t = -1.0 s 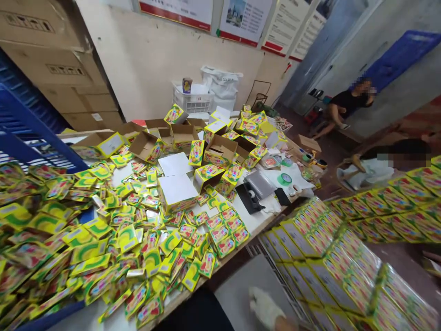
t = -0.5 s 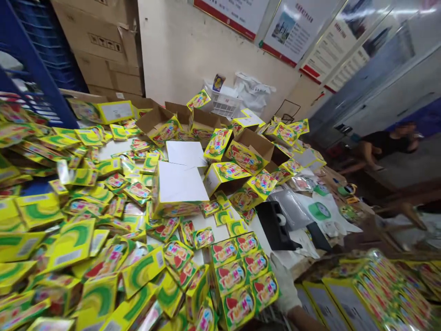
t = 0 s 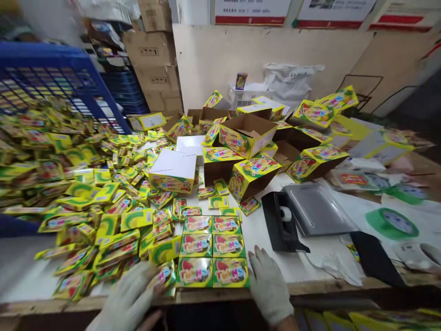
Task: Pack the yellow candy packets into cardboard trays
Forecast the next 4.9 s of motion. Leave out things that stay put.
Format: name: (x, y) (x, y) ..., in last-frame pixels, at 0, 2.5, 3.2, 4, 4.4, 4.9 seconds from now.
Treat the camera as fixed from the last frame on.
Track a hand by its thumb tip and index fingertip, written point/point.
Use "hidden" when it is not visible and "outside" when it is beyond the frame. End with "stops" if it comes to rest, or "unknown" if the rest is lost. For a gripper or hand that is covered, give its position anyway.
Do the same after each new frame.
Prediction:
clear plastic tray cover: hidden (232, 207) (212, 253) (211, 249) stops
left hand: (150, 299)/(165, 277) (193, 213)/(196, 164) (186, 219)/(189, 223) (244, 255)/(245, 232) (248, 265)/(244, 232) (247, 263)/(243, 231)
right hand: (251, 268)/(246, 253) (278, 213)/(293, 216) (235, 217)/(230, 218) (250, 276)/(250, 265) (257, 279)/(258, 281) (297, 233)/(296, 238)

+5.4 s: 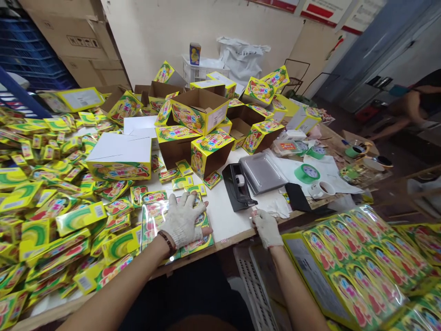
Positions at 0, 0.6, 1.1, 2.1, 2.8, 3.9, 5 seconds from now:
cardboard tray filled with candy packets: (177, 227) (177, 227) (177, 227) (190, 208) (192, 214) stops
clear plastic tray cover: (176, 225) (177, 226) (177, 225) (190, 206) (191, 212) stops
left hand: (211, 228)/(206, 203) (213, 230)/(207, 203) (206, 225)/(213, 211) (183, 255)/(194, 239) (170, 250)/(184, 241) (165, 233)/(169, 226) (183, 251)/(188, 257)
right hand: (253, 212)/(254, 220) (211, 219)/(215, 219) (202, 218)/(205, 224) (255, 210)/(256, 217) (197, 246)/(200, 256) (241, 198)/(241, 200) (232, 225)/(236, 233)

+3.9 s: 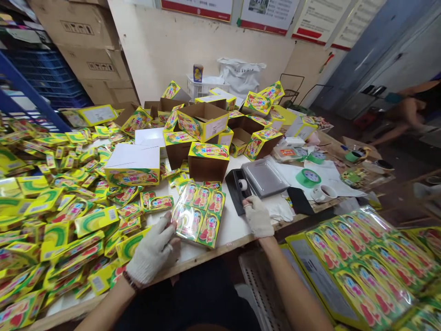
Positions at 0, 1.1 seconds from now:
left hand: (174, 234)/(177, 227) (191, 250)/(196, 257)
right hand: (245, 200)/(245, 203) (237, 226)/(242, 234)

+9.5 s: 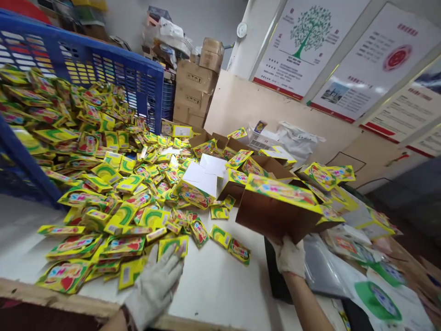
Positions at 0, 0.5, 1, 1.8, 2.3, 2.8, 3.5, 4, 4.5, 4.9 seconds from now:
empty yellow cardboard tray: (277, 208) (250, 304) (223, 301) (232, 288) stops
bunch of yellow candy packets: (239, 250) (240, 250) (240, 250) (228, 295) (221, 304) (238, 264) (153, 313) (144, 311) (152, 318) (152, 292)
left hand: (176, 279)/(184, 268) (220, 294)/(222, 258) outside unknown
right hand: (285, 233)/(291, 222) (241, 246)/(232, 239) (243, 261)/(242, 249) (232, 309)/(234, 295) (229, 305)/(226, 299) (253, 273)/(245, 260) (156, 320)/(154, 303) (146, 322)/(148, 294) (157, 317)/(148, 294) (145, 309)/(155, 264)

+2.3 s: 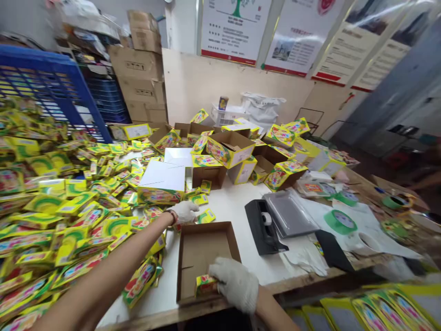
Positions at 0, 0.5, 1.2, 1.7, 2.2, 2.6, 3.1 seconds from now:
bunch of yellow candy packets: (206, 284) (207, 246) (128, 328) (122, 329) (134, 330) (119, 310) (122, 297)
yellow candy packet: hidden hidden hidden hidden (66, 291) (80, 289) (97, 277)
left hand: (195, 220)/(197, 212) (206, 208)/(203, 209) (132, 304)/(132, 297) (152, 258)/(156, 246) unknown
right hand: (215, 281)/(211, 277) (225, 246)/(214, 239) outside/(131, 317) outside/(127, 311) (142, 326)/(127, 310) (114, 330)/(123, 281) (129, 284)/(120, 275)

